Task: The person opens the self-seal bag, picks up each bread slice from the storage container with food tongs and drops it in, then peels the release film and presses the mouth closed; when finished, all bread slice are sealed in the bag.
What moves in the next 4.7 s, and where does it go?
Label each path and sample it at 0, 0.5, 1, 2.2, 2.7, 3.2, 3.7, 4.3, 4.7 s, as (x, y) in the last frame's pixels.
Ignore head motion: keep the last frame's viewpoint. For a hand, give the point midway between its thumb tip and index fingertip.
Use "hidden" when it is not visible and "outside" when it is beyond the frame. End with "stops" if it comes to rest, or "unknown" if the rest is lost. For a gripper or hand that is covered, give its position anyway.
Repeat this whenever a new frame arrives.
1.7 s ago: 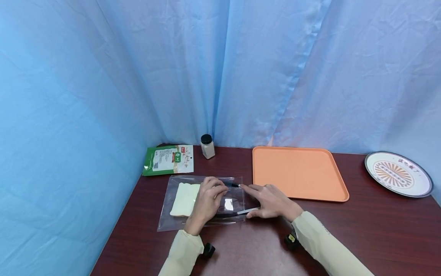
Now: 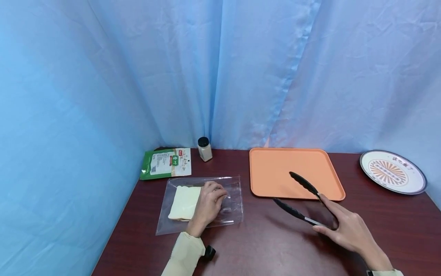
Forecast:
black-tipped metal tongs: (316, 209) (345, 217) (379, 223) (389, 224) (389, 224) (389, 224) (390, 230) stops
right hand: (318, 210) (346, 215) (381, 220) (393, 228) (387, 233) (391, 229) (372, 204) (329, 193) (296, 185)

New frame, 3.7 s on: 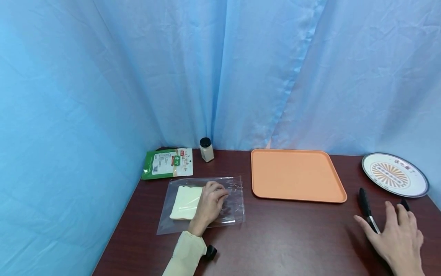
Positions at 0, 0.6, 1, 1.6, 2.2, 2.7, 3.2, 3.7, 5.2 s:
left hand: (232, 192) (233, 193) (233, 193) (235, 190) (233, 175) (239, 172) (240, 177) stops
right hand: (374, 206) (331, 195) (298, 187) (265, 177) (250, 172) (245, 173) (243, 174) (240, 174) (255, 178)

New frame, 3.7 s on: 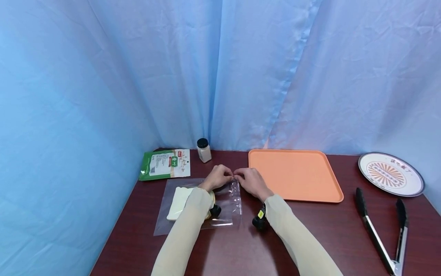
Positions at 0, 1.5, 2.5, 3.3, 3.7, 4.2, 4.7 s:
thin release film strip: (240, 199) (242, 192) (247, 195) (258, 205) (264, 205) (272, 217) (288, 221)
right hand: (237, 174) (252, 179) (265, 183) (283, 189) (292, 194) (306, 203) (319, 209)

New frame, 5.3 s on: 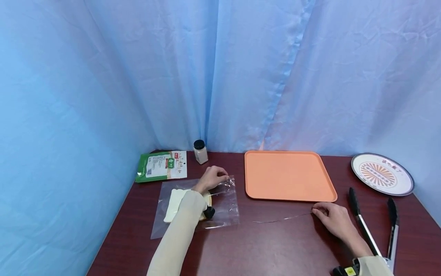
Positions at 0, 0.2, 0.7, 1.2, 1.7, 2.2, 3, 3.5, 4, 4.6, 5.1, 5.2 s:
clear self-seal bag: (197, 205) (198, 204) (198, 204) (199, 204) (198, 205) (196, 211) (197, 218) stops
white bread slice: (182, 205) (182, 205) (182, 205) (191, 205) (191, 207) (191, 213) (196, 221) stops
left hand: (232, 176) (230, 173) (211, 173) (200, 182) (196, 189) (185, 202) (186, 234) (185, 233) (166, 195) (177, 188) (180, 192) (179, 192)
right hand: (315, 208) (314, 205) (278, 206) (227, 233) (221, 241) (226, 225) (221, 204) (221, 200) (230, 186) (221, 185) (220, 191) (221, 191)

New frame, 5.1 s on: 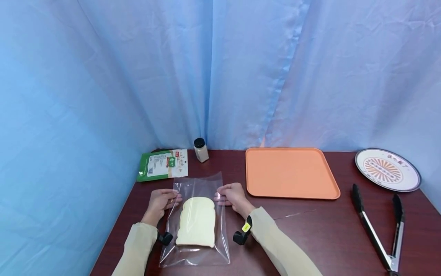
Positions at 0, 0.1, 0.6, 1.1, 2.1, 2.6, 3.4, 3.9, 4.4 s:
clear self-seal bag: (197, 218) (197, 217) (196, 210) (198, 200) (198, 193) (198, 195) (179, 251) (186, 241) (197, 230)
white bread slice: (196, 222) (197, 222) (196, 219) (198, 213) (202, 213) (203, 212) (181, 263) (184, 261) (193, 246)
left hand: (181, 191) (180, 191) (176, 184) (168, 185) (167, 187) (167, 188) (132, 236) (159, 216) (182, 197)
right hand: (221, 189) (222, 189) (221, 182) (224, 181) (228, 181) (231, 181) (218, 240) (218, 231) (228, 200)

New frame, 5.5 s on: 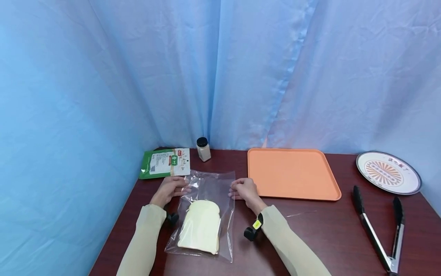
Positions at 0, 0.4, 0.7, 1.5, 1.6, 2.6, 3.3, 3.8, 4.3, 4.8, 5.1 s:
right hand: (234, 184) (234, 181) (235, 180) (235, 178) stops

